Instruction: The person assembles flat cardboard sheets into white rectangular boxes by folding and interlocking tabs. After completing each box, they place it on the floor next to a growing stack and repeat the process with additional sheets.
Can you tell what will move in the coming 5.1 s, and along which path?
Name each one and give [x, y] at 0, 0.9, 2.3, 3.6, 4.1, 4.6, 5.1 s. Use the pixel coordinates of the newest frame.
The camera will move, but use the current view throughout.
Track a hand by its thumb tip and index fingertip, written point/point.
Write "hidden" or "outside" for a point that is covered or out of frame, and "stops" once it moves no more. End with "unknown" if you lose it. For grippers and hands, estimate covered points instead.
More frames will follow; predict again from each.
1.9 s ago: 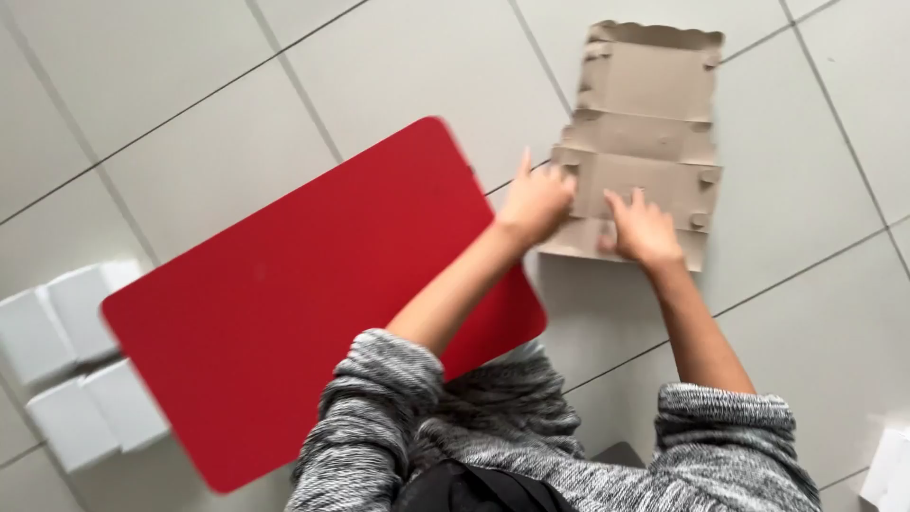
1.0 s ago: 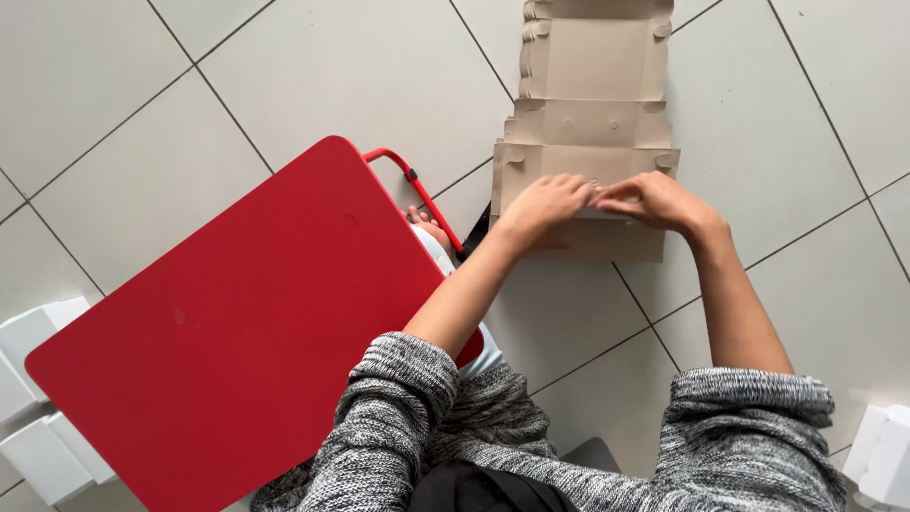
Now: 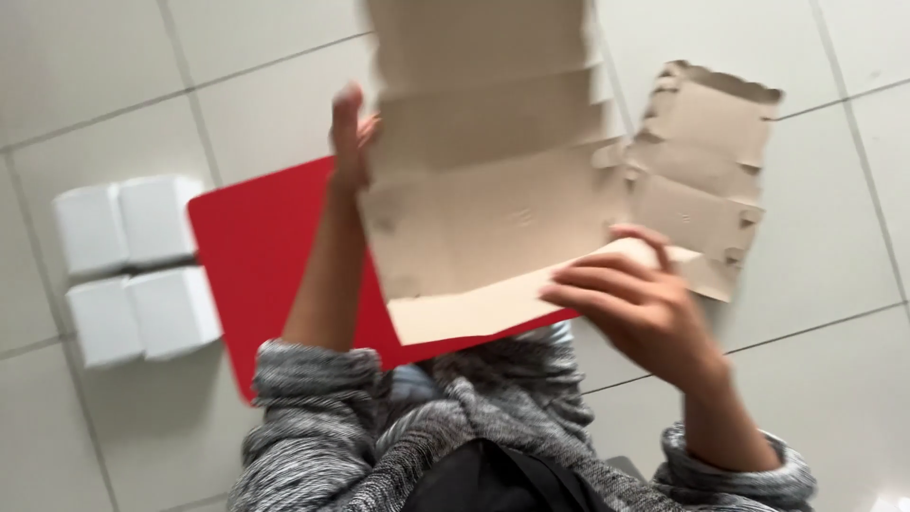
white and brown foldable cardboard box: [491, 164] [408, 219] [407, 221] [414, 233] [423, 245] [430, 251] [427, 255]
left hand: [390, 112]/[372, 90] [375, 313]/[357, 270] [389, 247]/[378, 205] [351, 238]/[325, 197] [389, 230]/[367, 190] [388, 232]/[365, 192] [403, 229]/[373, 192]
right hand: [575, 300]/[547, 294] [451, 283]/[468, 252] [425, 237]/[408, 192] [431, 182]/[408, 122] [434, 222]/[413, 180] [452, 212]/[449, 173] [427, 227]/[420, 188]

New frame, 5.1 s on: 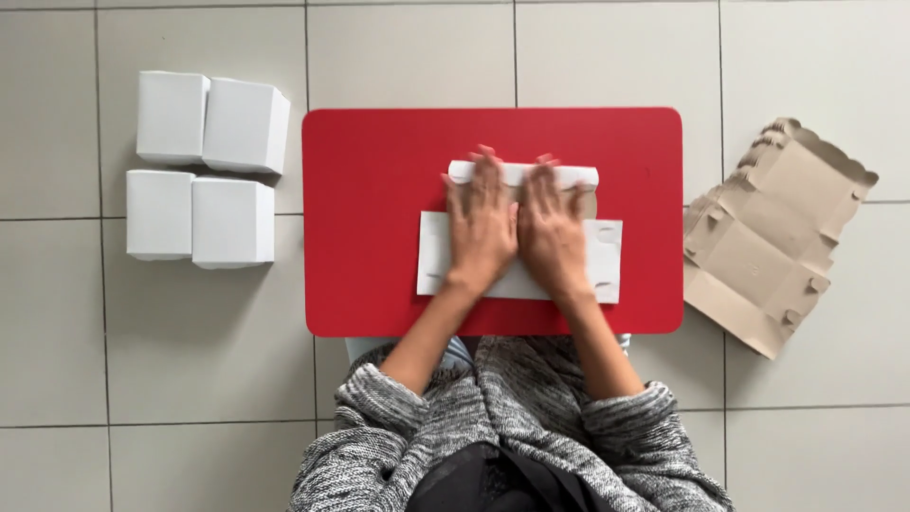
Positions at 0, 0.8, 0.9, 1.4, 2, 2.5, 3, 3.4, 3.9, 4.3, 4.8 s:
white and brown foldable cardboard box: [519, 230] [513, 232] [511, 231] [515, 232] [533, 166] [500, 167] [503, 179] [497, 174] [504, 172] [552, 231] [519, 234]
left hand: [505, 198]/[490, 151] [498, 204]/[481, 158] [513, 210]/[499, 164] [478, 176]/[483, 144] [461, 159]/[441, 168] [563, 244]/[553, 232] [546, 249]/[554, 235] [548, 258]/[555, 243] [566, 280]/[559, 245] [508, 295]/[518, 292] [356, 293]/[385, 170]
right hand: [531, 202]/[535, 161] [546, 204]/[555, 160] [532, 207]/[541, 164] [575, 195]/[592, 156] [635, 176]/[644, 195] [592, 199]/[591, 216] [563, 245]/[577, 253] [565, 244]/[568, 262] [545, 260]/[557, 269] [703, 168]/[725, 101] [642, 177]/[645, 185]

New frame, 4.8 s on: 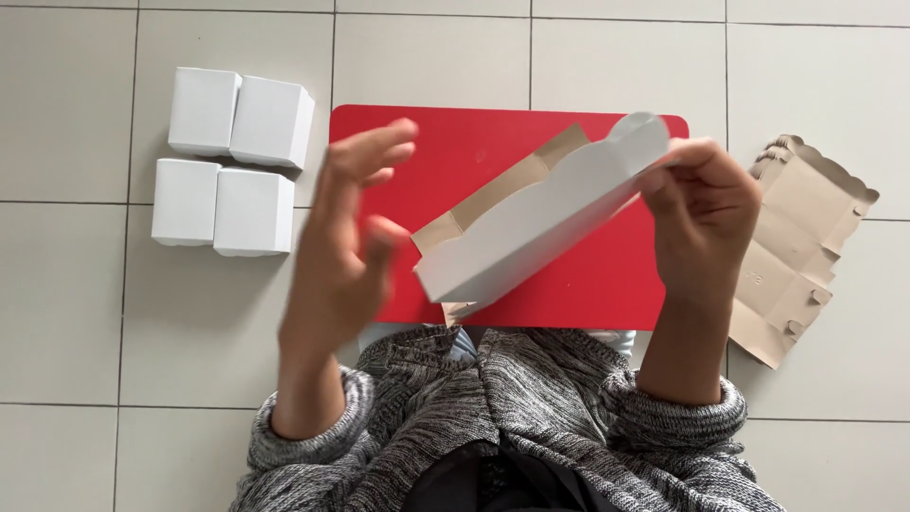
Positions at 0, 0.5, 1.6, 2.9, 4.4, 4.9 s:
white and brown foldable cardboard box: [533, 220] [540, 210] [503, 210] [525, 172] [488, 168] [493, 145]
left hand: [400, 235]/[421, 144] [558, 250]/[559, 223] [575, 293]/[588, 286] [513, 279]/[519, 221] [525, 223]/[519, 216] [528, 210]/[538, 212]
right hand: [647, 168]/[650, 175] [594, 241]/[603, 243] [585, 297]/[570, 285] [648, 216]/[680, 191] [579, 239]/[589, 237] [560, 220]/[573, 230]

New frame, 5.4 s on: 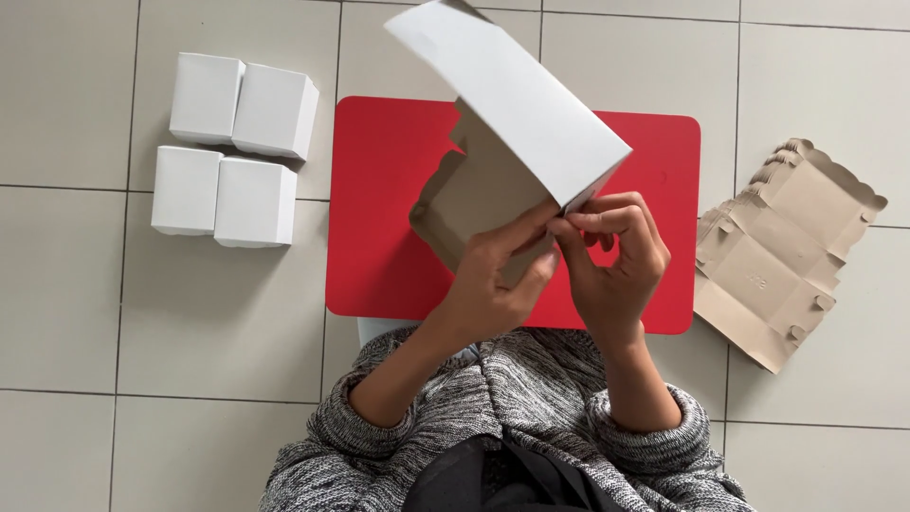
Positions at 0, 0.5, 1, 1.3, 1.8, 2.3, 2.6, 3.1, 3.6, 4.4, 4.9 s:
white and brown foldable cardboard box: [509, 142] [555, 137] [475, 165] [510, 193] [508, 187] [514, 188] [514, 187] [456, 171] [540, 191] [531, 212] [535, 209]
left hand: [553, 248]/[569, 201] [572, 266]/[565, 197] [540, 246]/[515, 254] [543, 242]/[527, 244] [558, 236]/[553, 228] [542, 239]/[549, 218] [535, 250]/[544, 218] [565, 245]/[560, 201] [561, 250]/[569, 247] [550, 239]/[567, 228] [525, 196]/[534, 199]
right hand: [553, 211]/[575, 218] [573, 211]/[684, 173] [533, 245]/[601, 165] [541, 247]/[570, 217] [576, 222]/[584, 221] [569, 228]/[580, 230] [579, 274]/[564, 248] [655, 229]/[580, 148] [612, 246]/[596, 210] [591, 203]/[586, 172] [599, 193]/[598, 155]

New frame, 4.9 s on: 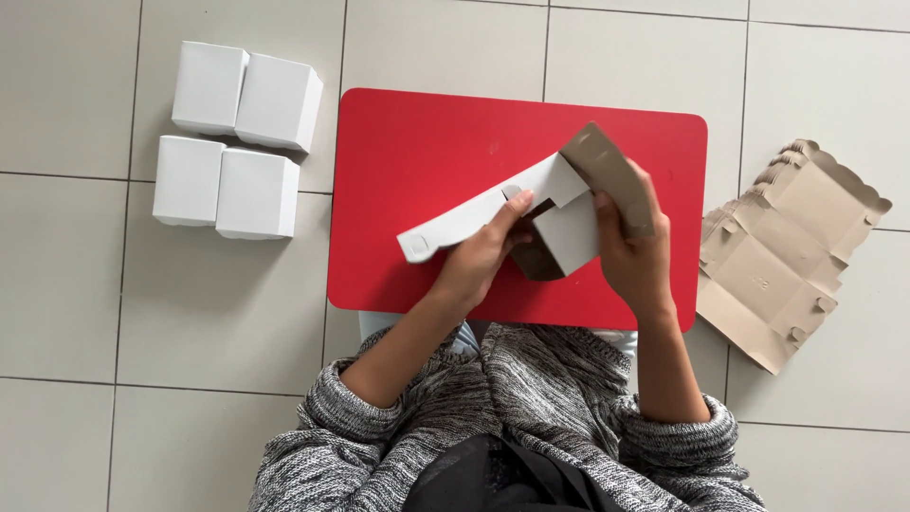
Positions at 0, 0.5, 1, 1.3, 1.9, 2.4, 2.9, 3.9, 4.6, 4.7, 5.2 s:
white and brown foldable cardboard box: [543, 208] [525, 212] [522, 211] [522, 212] [521, 211] [522, 210] [530, 205] [523, 185] [517, 164] [521, 173] [545, 255]
left hand: [534, 195]/[542, 198] [522, 212]/[516, 191] [525, 209]/[535, 207] [528, 209]/[541, 207] [527, 220]/[532, 209] [556, 256]/[553, 222] [562, 251]/[565, 223] [541, 214]/[541, 188] [513, 258]/[523, 208] [413, 224]/[420, 189] [466, 213]/[512, 240]
right hand: [608, 193]/[609, 154] [535, 251]/[544, 183] [553, 206]/[551, 194] [557, 204]/[553, 195] [545, 213]/[542, 199] [545, 212]/[532, 189] [546, 207]/[550, 167] [571, 221]/[581, 227] [606, 188]/[616, 152] [639, 172]/[626, 153] [601, 193]/[603, 183]

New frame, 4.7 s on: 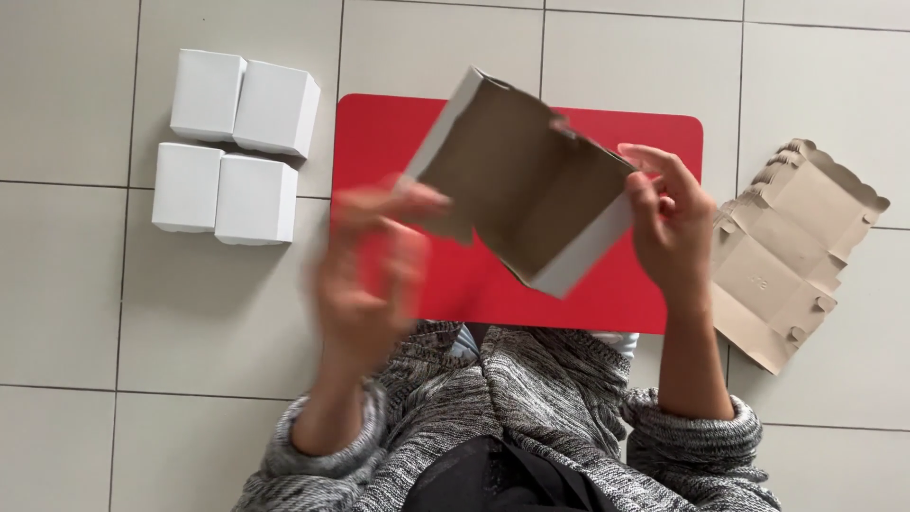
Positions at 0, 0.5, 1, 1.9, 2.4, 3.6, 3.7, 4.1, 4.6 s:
white and brown foldable cardboard box: [519, 178] [544, 259] [537, 224] [542, 192] [537, 213] [515, 90] [535, 92] [620, 129] [661, 141]
left hand: [411, 229]/[417, 195] [466, 217]/[511, 244] [516, 181]/[564, 216] [567, 258]/[589, 180] [500, 213]/[481, 162] [484, 80]/[462, 54] [507, 84]/[483, 59] [591, 117]/[557, 102] [628, 163]/[598, 188]
right hand: [636, 176]/[622, 158] [599, 197]/[600, 188] [555, 339]/[549, 246] [592, 217]/[600, 194] [583, 233]/[594, 202] [558, 100]/[556, 87] [575, 106]/[574, 94] [655, 147]/[654, 142] [691, 181]/[677, 198]

